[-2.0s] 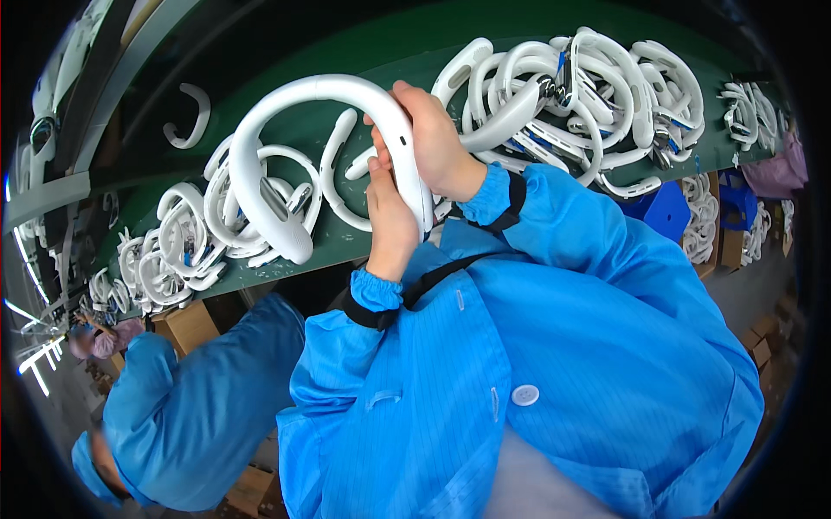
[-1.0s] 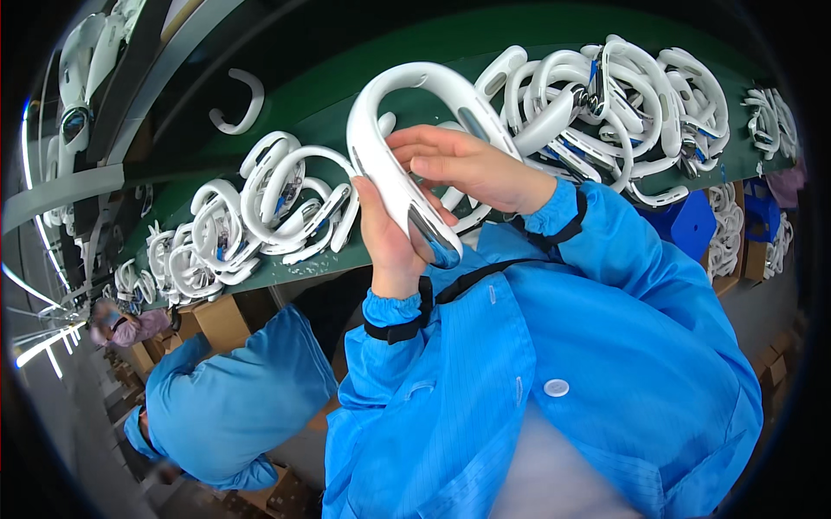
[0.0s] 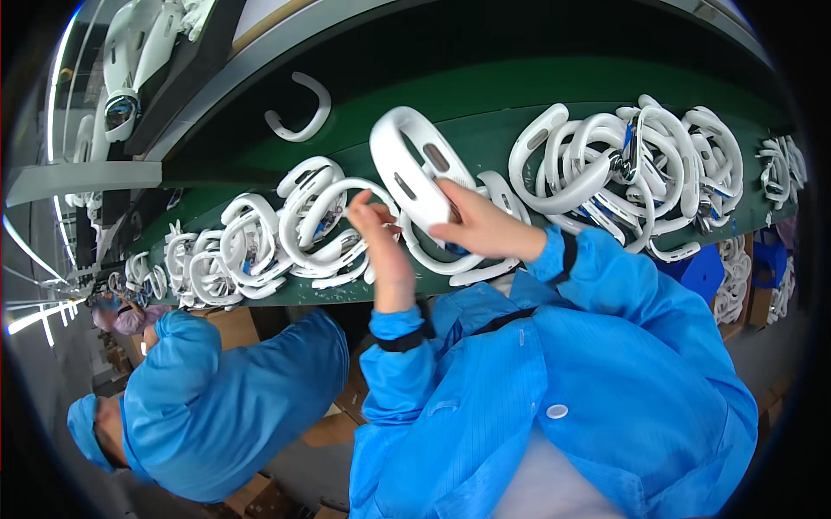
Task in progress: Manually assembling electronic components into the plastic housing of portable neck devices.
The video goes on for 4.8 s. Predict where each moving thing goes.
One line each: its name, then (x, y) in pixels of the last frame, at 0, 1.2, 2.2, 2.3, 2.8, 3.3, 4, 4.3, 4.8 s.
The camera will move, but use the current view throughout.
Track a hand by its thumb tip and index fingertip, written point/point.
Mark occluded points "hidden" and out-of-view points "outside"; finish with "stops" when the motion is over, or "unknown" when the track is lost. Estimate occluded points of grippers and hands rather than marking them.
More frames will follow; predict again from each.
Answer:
white U-shaped neck fan: (405, 162) (514, 70) stops
white neck fan housing with circuit board and blue battery: (422, 257) (487, 230) (426, 189) (427, 194) (431, 267) (455, 268) (460, 253) (458, 250) (453, 253)
left hand: (358, 206)/(371, 194) (476, 259)/(458, 244) (393, 267)/(411, 233) (395, 276)/(411, 236) (336, 208)/(416, 180) (374, 244)/(445, 197) (420, 258)/(454, 186) (427, 261)/(458, 192) (437, 257)/(446, 191)
right hand: (430, 231)/(420, 193) (493, 191)/(491, 184) (486, 203)/(461, 156) (496, 212)/(468, 158) (468, 290)/(470, 239) (483, 255)/(468, 242) (483, 236)/(472, 234) (487, 232)/(472, 230) (482, 240)/(479, 225)

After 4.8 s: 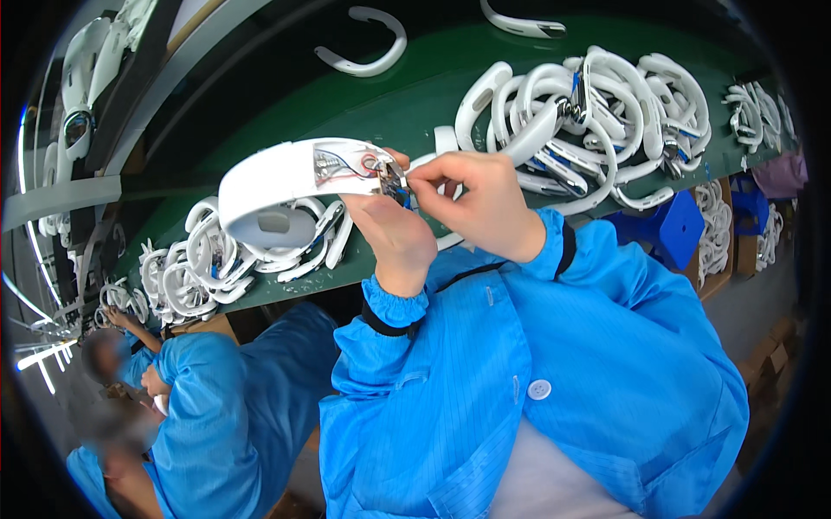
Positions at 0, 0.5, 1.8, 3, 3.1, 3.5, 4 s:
white neck fan housing with circuit board and blue battery: (338, 169) (335, 189) (372, 215) (359, 240) (361, 237) (379, 237) (372, 228)
curved white plastic cover: (445, 139) (445, 139) hidden (410, 144) (429, 135) (418, 169) (441, 128)
left hand: (361, 206)/(378, 150) (272, 218)/(342, 156) (286, 208)/(382, 170) (311, 231)/(357, 211) (313, 225)/(358, 207) (327, 215)/(375, 203) (315, 214)/(368, 192)
right hand: (421, 193)/(416, 179) (448, 184)/(434, 181) (404, 225)/(388, 205) (437, 156)/(436, 142) (430, 136)/(444, 131) (405, 137)/(455, 131) (467, 102)/(468, 134)

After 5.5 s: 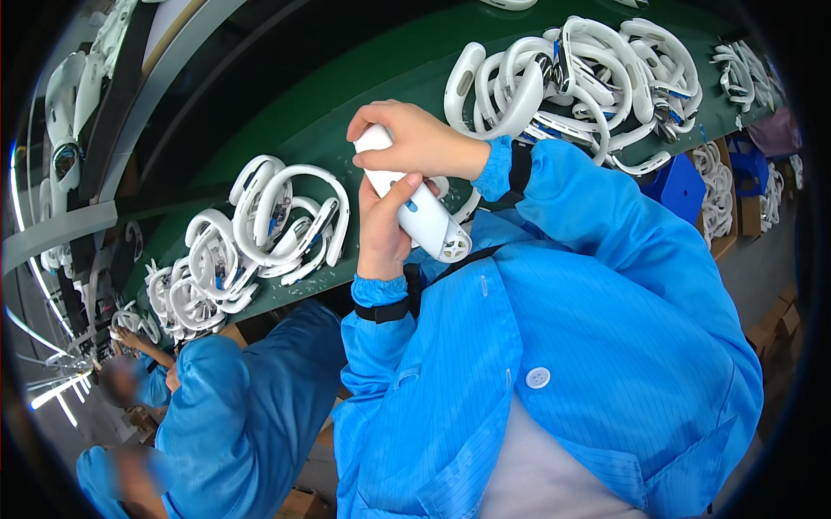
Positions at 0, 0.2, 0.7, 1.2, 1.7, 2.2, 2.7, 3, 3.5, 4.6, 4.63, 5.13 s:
white neck fan housing with circuit board and blue battery: (415, 208) (416, 209) (396, 192) (393, 209) (379, 179) (402, 135) (322, 162) (345, 148) (335, 147) stops
white neck fan housing with circuit board and blue battery: (470, 205) (470, 205) (470, 205) (470, 205) (470, 205) (470, 205) (470, 205) (470, 205) (470, 205) (379, 232) (369, 238) (297, 205)
curved white plastic cover: (403, 192) (403, 193) (371, 181) (352, 240) (371, 280) (386, 269) (340, 292) (325, 284) (306, 280) (290, 253) (297, 253) (302, 243)
left hand: (416, 176)/(411, 157) (407, 174)/(406, 158) (383, 175)/(372, 163) (352, 232)/(344, 208) (361, 260)/(361, 254) (386, 247)/(377, 241) (334, 271)/(331, 264) (316, 268)/(319, 261) (301, 268)/(300, 256) (276, 235)/(310, 211) (279, 230)/(320, 194) (307, 269)/(342, 202)
right hand: (362, 158)/(359, 137) (358, 152)/(359, 135) (394, 236)/(376, 167) (390, 195)/(373, 192) (380, 204)/(374, 181) (401, 131)/(391, 138) (325, 195)/(307, 154) (381, 178)/(358, 148) (404, 188)/(399, 174) (371, 201)/(418, 203) (355, 210)/(403, 206) (323, 151)/(313, 134)

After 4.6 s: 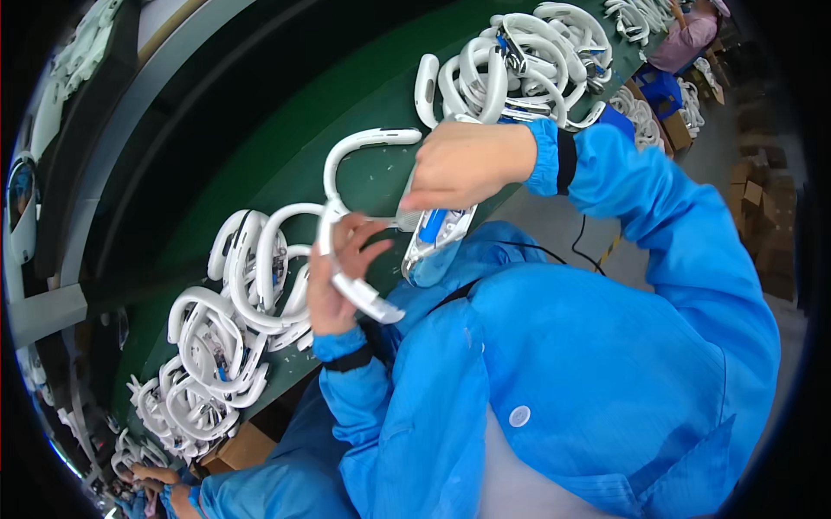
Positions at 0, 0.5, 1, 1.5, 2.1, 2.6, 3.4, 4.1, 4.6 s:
white neck fan housing with circuit board and blue battery: (435, 223) (363, 197) (328, 238) (349, 258) (353, 258) (347, 256) (343, 252) stops
curved white plastic cover: (344, 279) (362, 253) (339, 292) (429, 318) (461, 304) (460, 302) (453, 298) stops
left hand: (322, 253)/(348, 209) (391, 270)/(387, 201) (362, 313)/(358, 288) (449, 345)/(446, 305) (469, 326)/(467, 283) (467, 323)/(463, 283) (463, 319)/(457, 277) stops
right hand: (411, 200)/(449, 188) (370, 141)/(352, 128) (351, 239)/(336, 224) (410, 266)/(395, 261) (421, 272)/(409, 265) (417, 267)/(406, 264) (406, 267)/(398, 261) stops

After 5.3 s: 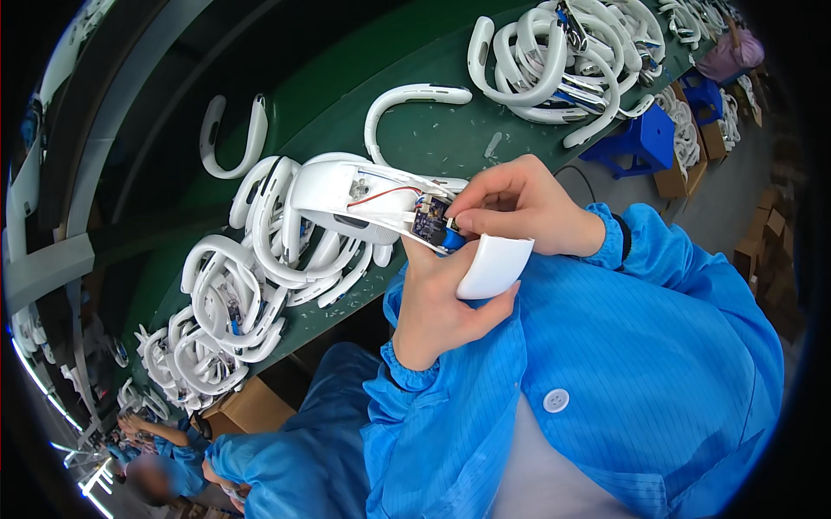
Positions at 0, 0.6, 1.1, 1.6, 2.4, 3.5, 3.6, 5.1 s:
white neck fan housing with circuit board and blue battery: (393, 204) (405, 201) (415, 192) (398, 196) (420, 132) (398, 139) (398, 137) (344, 157)
curved white plastic cover: (495, 267) (464, 260) (436, 237) (426, 204) (388, 207) (383, 182) (383, 181) (362, 233)
left hand: (504, 289)/(504, 243) (490, 280)/(487, 239) (468, 269)/(457, 217) (459, 222)/(397, 204) (418, 216)/(367, 182) (423, 205)/(354, 181) (423, 205)/(354, 181) (305, 178)/(333, 178)
right hand: (463, 228)/(453, 219) (503, 133)/(501, 138) (498, 139)/(480, 143) (435, 183)/(404, 189) (455, 150)/(407, 160) (435, 200)/(393, 185) (436, 202)/(393, 188) (428, 279)/(389, 247)

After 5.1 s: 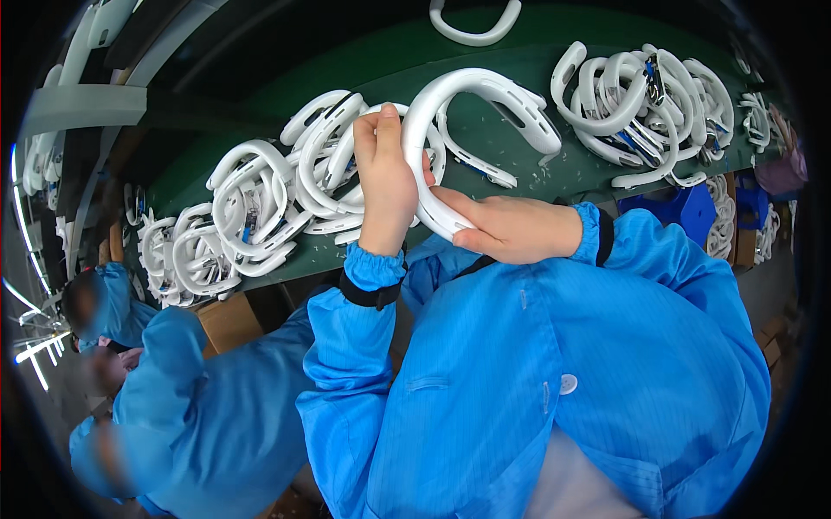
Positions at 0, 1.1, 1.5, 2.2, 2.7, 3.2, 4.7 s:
white neck fan housing with circuit board and blue battery: (426, 104) (433, 114) (425, 111) (465, 104) (526, 99) (562, 95) (558, 69)
curved white plastic cover: (415, 175) (427, 174) (421, 172) (466, 171) (515, 176) (562, 163) (589, 142)
left hand: (385, 107)/(407, 119) (393, 125)/(402, 126) (381, 126)/(399, 126) (423, 111)/(434, 116) (498, 88)/(510, 102) (544, 86)/(528, 90) (559, 128)/(576, 150)
right hand: (460, 239)/(433, 200) (456, 248)/(440, 180) (456, 208)/(435, 198) (504, 206)/(484, 204) (564, 228)/(533, 211) (597, 213)/(562, 197) (599, 76)/(574, 87)

